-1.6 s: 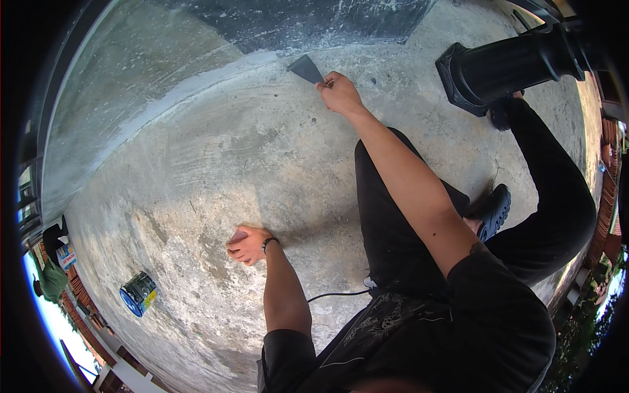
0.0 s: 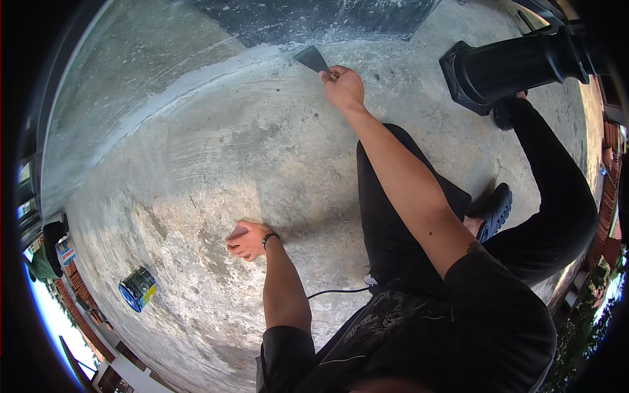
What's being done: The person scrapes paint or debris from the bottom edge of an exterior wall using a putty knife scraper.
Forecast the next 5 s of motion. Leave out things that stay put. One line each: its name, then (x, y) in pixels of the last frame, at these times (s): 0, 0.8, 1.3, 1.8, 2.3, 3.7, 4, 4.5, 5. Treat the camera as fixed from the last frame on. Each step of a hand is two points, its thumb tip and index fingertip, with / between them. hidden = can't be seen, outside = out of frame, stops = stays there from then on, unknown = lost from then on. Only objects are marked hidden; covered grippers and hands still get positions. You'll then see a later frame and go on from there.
putty knife with metal blade and cream handle: (320, 67) (323, 67) (321, 66) (321, 66) (327, 59) (375, 36) (378, 36) (370, 39) (360, 38)
right hand: (323, 76)/(328, 74) (324, 76)/(330, 75) (322, 75)/(328, 74) (327, 80)/(329, 72) (332, 77)/(331, 60) (380, 41)/(379, 34) (384, 42)/(382, 35) (375, 45)/(373, 38) (367, 40)/(365, 34)

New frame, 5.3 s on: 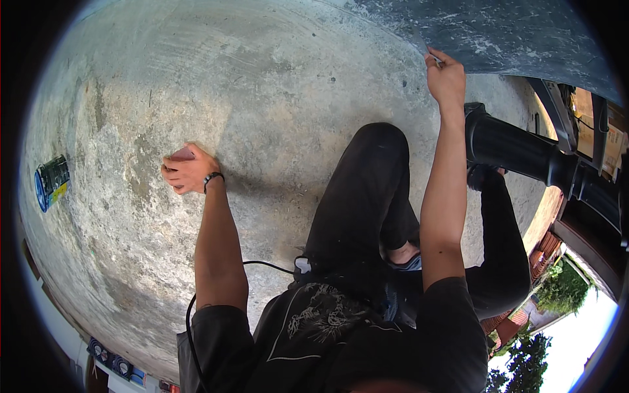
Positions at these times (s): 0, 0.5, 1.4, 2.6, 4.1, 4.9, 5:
putty knife with metal blade and cream handle: (426, 51) (436, 45) (422, 43) (426, 41) (424, 38) (426, 42) (423, 37)
right hand: (427, 56)/(428, 50) (439, 54)/(440, 48) (428, 51)/(428, 44) (435, 49)/(433, 42) (432, 47)/(431, 40) stops

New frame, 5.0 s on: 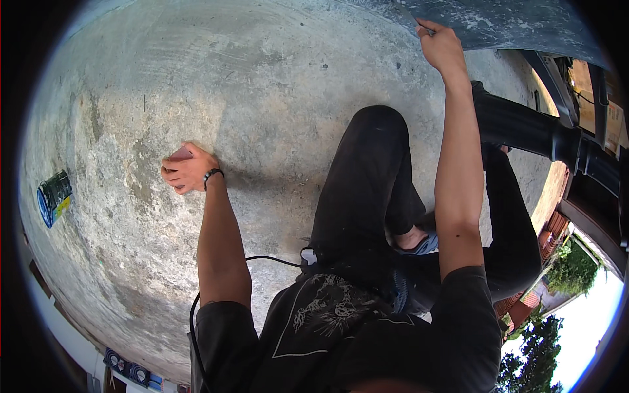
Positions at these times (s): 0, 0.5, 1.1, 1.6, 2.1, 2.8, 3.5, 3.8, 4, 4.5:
putty knife with metal blade and cream handle: (415, 21) (416, 19) (413, 17) (430, 23) (418, 20) stops
right hand: (420, 28)/(420, 21) (423, 25)/(422, 17) (417, 21)/(418, 14) (438, 33)/(437, 29) (427, 32)/(428, 26) stops

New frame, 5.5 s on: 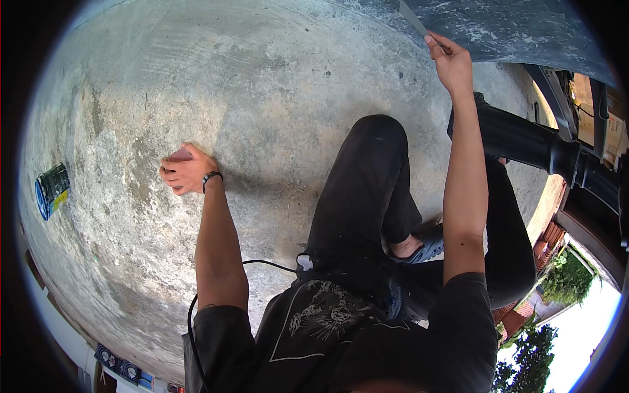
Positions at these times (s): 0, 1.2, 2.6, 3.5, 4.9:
right hand: (428, 39)/(430, 35) (425, 33)/(431, 30) (424, 34)/(429, 30) (427, 34)/(432, 30) (415, 30)/(421, 27)

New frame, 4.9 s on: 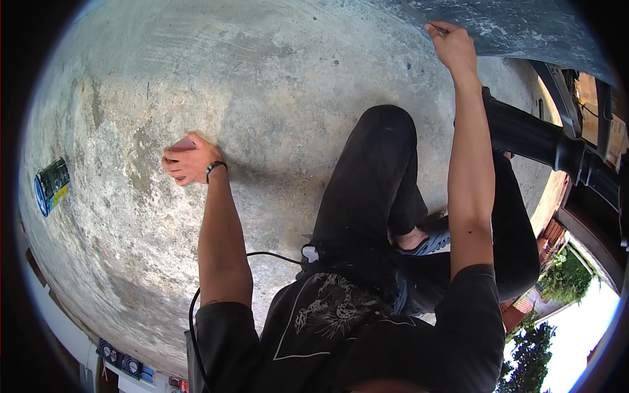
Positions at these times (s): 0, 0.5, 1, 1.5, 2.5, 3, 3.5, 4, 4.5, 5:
putty knife with metal blade and cream handle: (425, 22) (429, 26) (429, 24) (427, 20) (431, 21) (423, 21) (398, 29) (498, 90) (513, 113) (559, 109)
right hand: (429, 26)/(434, 24) (433, 31)/(438, 28) (434, 30)/(440, 27) (434, 28)/(440, 26) (438, 29)/(443, 27) (428, 27)/(435, 25) (409, 39)/(409, 35) (509, 106)/(513, 99) (519, 129)/(520, 120) (559, 121)/(564, 111)

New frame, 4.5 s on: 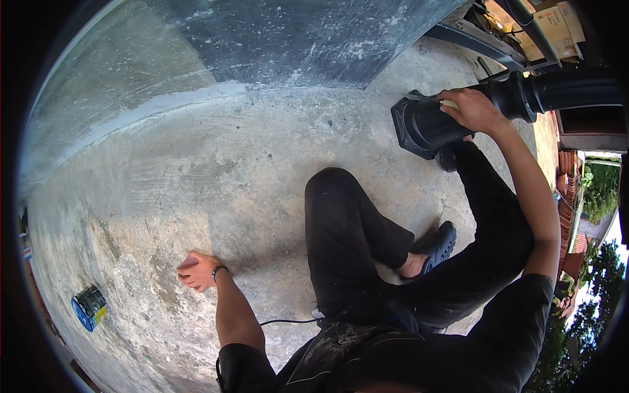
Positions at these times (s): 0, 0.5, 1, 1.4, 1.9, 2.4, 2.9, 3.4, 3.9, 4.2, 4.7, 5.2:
putty knife with metal blade and cream handle: (432, 99) (461, 62) (497, 37) (518, 39) (512, 43) (520, 44) (518, 45) (522, 44) (524, 35) (530, 31) (533, 18) (522, 17)
right hand: (446, 110)/(444, 100) (468, 75)/(468, 59) (515, 54)/(520, 40) (533, 58)/(536, 46) (527, 62)/(533, 50) (534, 63)/(539, 50) (530, 64)/(536, 52) (537, 63)/(547, 54) (520, 39)/(525, 29) (529, 32)/(526, 21) (529, 18)/(528, 14) (529, 11)/(530, 14)

